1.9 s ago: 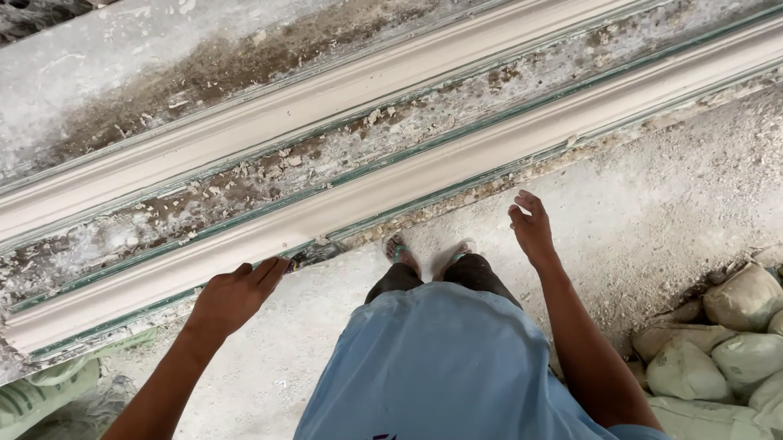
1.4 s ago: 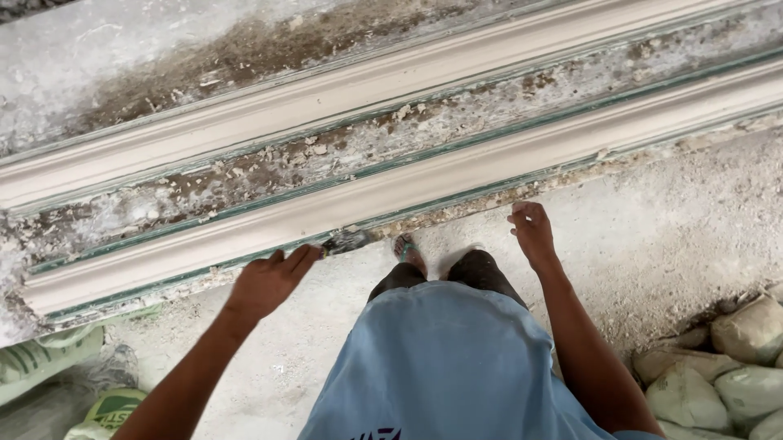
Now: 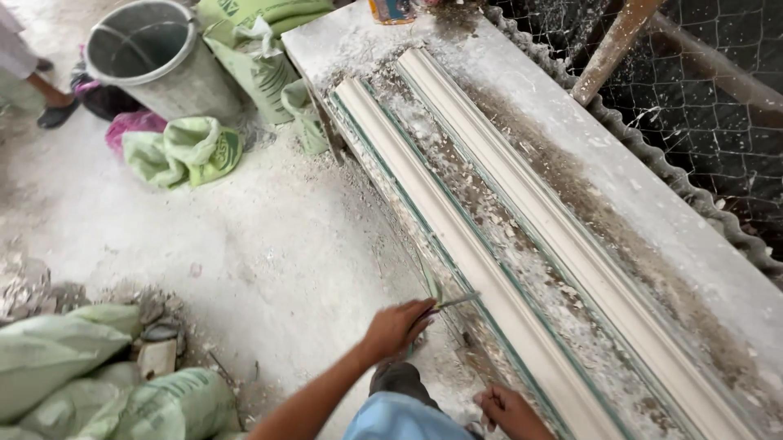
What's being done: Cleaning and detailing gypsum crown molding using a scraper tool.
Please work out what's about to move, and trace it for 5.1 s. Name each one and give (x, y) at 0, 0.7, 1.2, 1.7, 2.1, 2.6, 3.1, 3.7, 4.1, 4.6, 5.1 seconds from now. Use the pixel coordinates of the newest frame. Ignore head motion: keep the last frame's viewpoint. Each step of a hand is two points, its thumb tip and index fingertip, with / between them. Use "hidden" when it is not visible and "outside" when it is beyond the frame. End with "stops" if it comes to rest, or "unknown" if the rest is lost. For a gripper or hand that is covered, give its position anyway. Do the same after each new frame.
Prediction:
metal scraper with purple handle: (440, 307) (484, 378) (452, 358) (436, 346) (418, 426) (438, 410) outside outside outside outside outside
left hand: (430, 322)/(434, 303) (486, 384)/(489, 387) (454, 366)/(445, 371) (433, 364)/(428, 364) outside/(414, 433) (439, 421)/(447, 433) outside outside outside outside outside
right hand: (477, 399)/(483, 409) outside outside outside outside outside outside outside outside outside outside

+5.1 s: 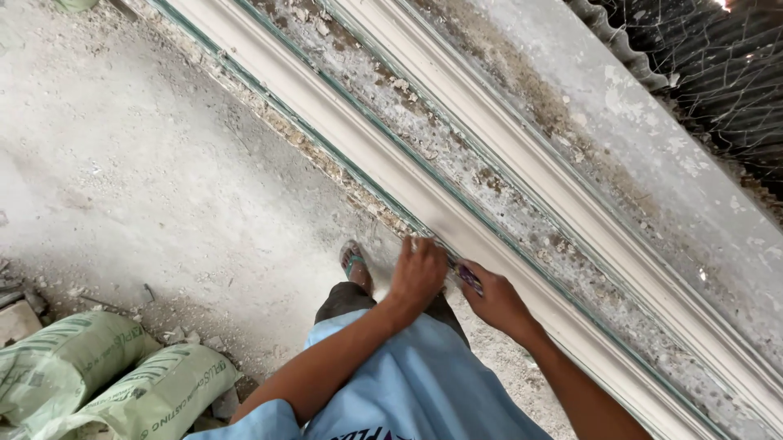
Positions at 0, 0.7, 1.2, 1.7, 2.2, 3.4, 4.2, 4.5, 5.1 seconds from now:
metal scraper with purple handle: (456, 266) (425, 239) (432, 246) (378, 197) (338, 165) (320, 205) (479, 253) (491, 315) (444, 231)
left hand: (440, 267)/(437, 255) (401, 241)/(400, 223) (404, 248)/(407, 228) (352, 200)/(356, 182) (315, 168)/(321, 155) (324, 222)/(334, 223) (462, 273)/(459, 263) (478, 321)/(474, 310) (429, 223)/(437, 213)
right hand: (460, 284)/(460, 262) (428, 255)/(427, 234) (431, 261)/(430, 238) (382, 215)/(382, 194) (345, 186)/(344, 164) (330, 234)/(339, 200) (488, 378)/(489, 366) (534, 392)/(558, 396) (549, 360)/(573, 386)

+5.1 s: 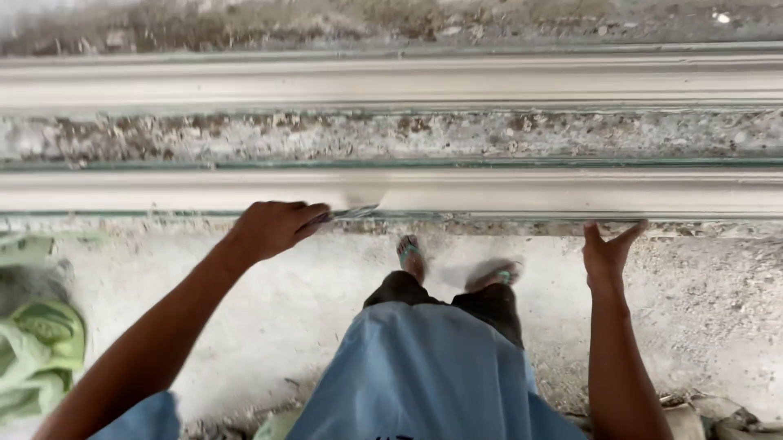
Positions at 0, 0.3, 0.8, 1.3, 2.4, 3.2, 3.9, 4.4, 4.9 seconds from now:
metal scraper with purple handle: (339, 215) (385, 202) (384, 214) (400, 216) (500, 235) (619, 213) (714, 197) (614, 211) (576, 211)
left hand: (314, 225)/(320, 206) (369, 221)/(380, 204) (369, 227)/(377, 211) (391, 227)/(396, 210) (469, 246)/(491, 227) (582, 223)/(581, 220) (694, 208)/(687, 200) (590, 221)/(599, 207) (533, 222)/(563, 207)
right hand: (586, 221)/(643, 223) (586, 221)/(649, 224) (584, 227)/(647, 225) (579, 223)/(645, 221) (588, 222)/(649, 217) (609, 220)/(662, 224) (747, 263)/(764, 256) outside outside

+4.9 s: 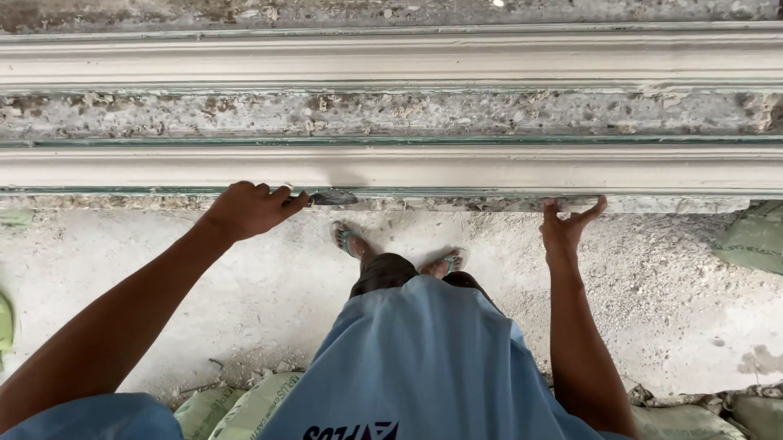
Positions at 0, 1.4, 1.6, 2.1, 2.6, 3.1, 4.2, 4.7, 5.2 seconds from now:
metal scraper with purple handle: (316, 198) (454, 210) (438, 211) (487, 211) (503, 195) (495, 197) (501, 198) (518, 195) (537, 197)
left hand: (268, 207)/(300, 194) (412, 219)/(432, 202) (411, 221)/(432, 204) (456, 220)/(469, 207) (478, 205)/(475, 206) (473, 210)/(489, 195) (483, 207)/(502, 190) (498, 205)/(513, 190) (511, 204)/(530, 190)
right hand: (546, 204)/(605, 200) (540, 210)/(573, 225) (536, 210)/(573, 222) (533, 208)/(567, 223) (538, 208)/(568, 220) (541, 209)/(573, 223) (541, 206)/(576, 219) (543, 205)/(565, 212) (542, 204)/(559, 206)

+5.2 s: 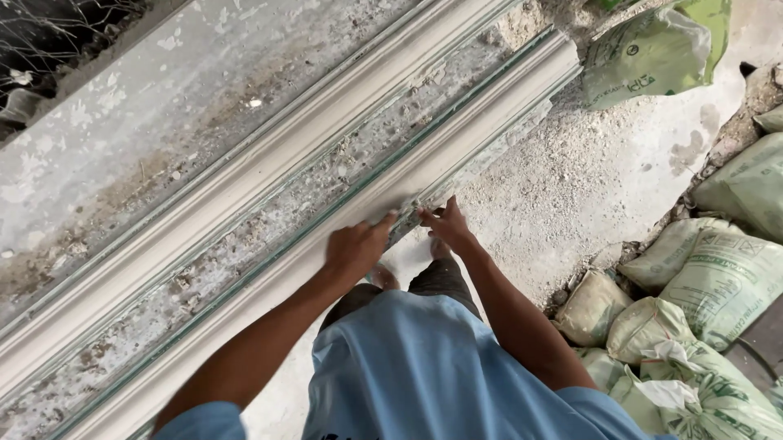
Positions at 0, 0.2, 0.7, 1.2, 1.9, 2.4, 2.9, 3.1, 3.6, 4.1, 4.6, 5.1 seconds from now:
metal scraper with purple handle: (398, 216) (399, 216) (388, 236) (382, 245) (398, 230) (396, 228) (421, 206) (413, 218) (411, 208) (425, 205) (450, 183) (435, 192)
left hand: (380, 236)/(389, 214) (380, 235)/(393, 211) (372, 266)/(375, 244) (369, 270)/(372, 248) (379, 261)/(386, 239) (385, 256)/(389, 230) (410, 229)/(410, 210) (400, 249)/(403, 220) (408, 224)/(408, 208) (415, 224)/(416, 205) (437, 201)/(439, 184) (430, 205)/(431, 190)
right hand: (419, 209)/(438, 198) (418, 208)/(438, 200) (417, 209)/(442, 198) (418, 209)/(444, 196) (421, 209)/(433, 200) (423, 209)/(438, 197) (422, 211)/(431, 196) (422, 211)/(432, 197) (420, 213)/(439, 203) (421, 215)/(433, 203) (423, 217)/(440, 202) (493, 208)/(488, 203)

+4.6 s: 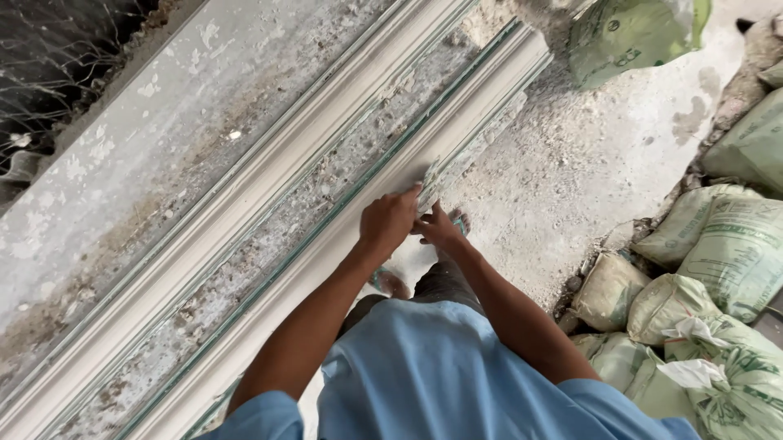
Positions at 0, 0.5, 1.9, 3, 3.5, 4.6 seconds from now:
metal scraper with purple handle: (423, 186) (407, 196) (407, 219) (526, 126) (486, 138) (452, 170)
left hand: (410, 205)/(413, 187) (402, 210)/(404, 194) (396, 246)/(405, 220) (509, 151)/(506, 145) (485, 155)/(476, 156) (430, 201)/(441, 173)
right hand: (411, 217)/(431, 199) (485, 202)/(481, 197) (550, 97)/(551, 97) (548, 98)/(549, 99) (576, 86)/(554, 92) (588, 86)/(562, 92)

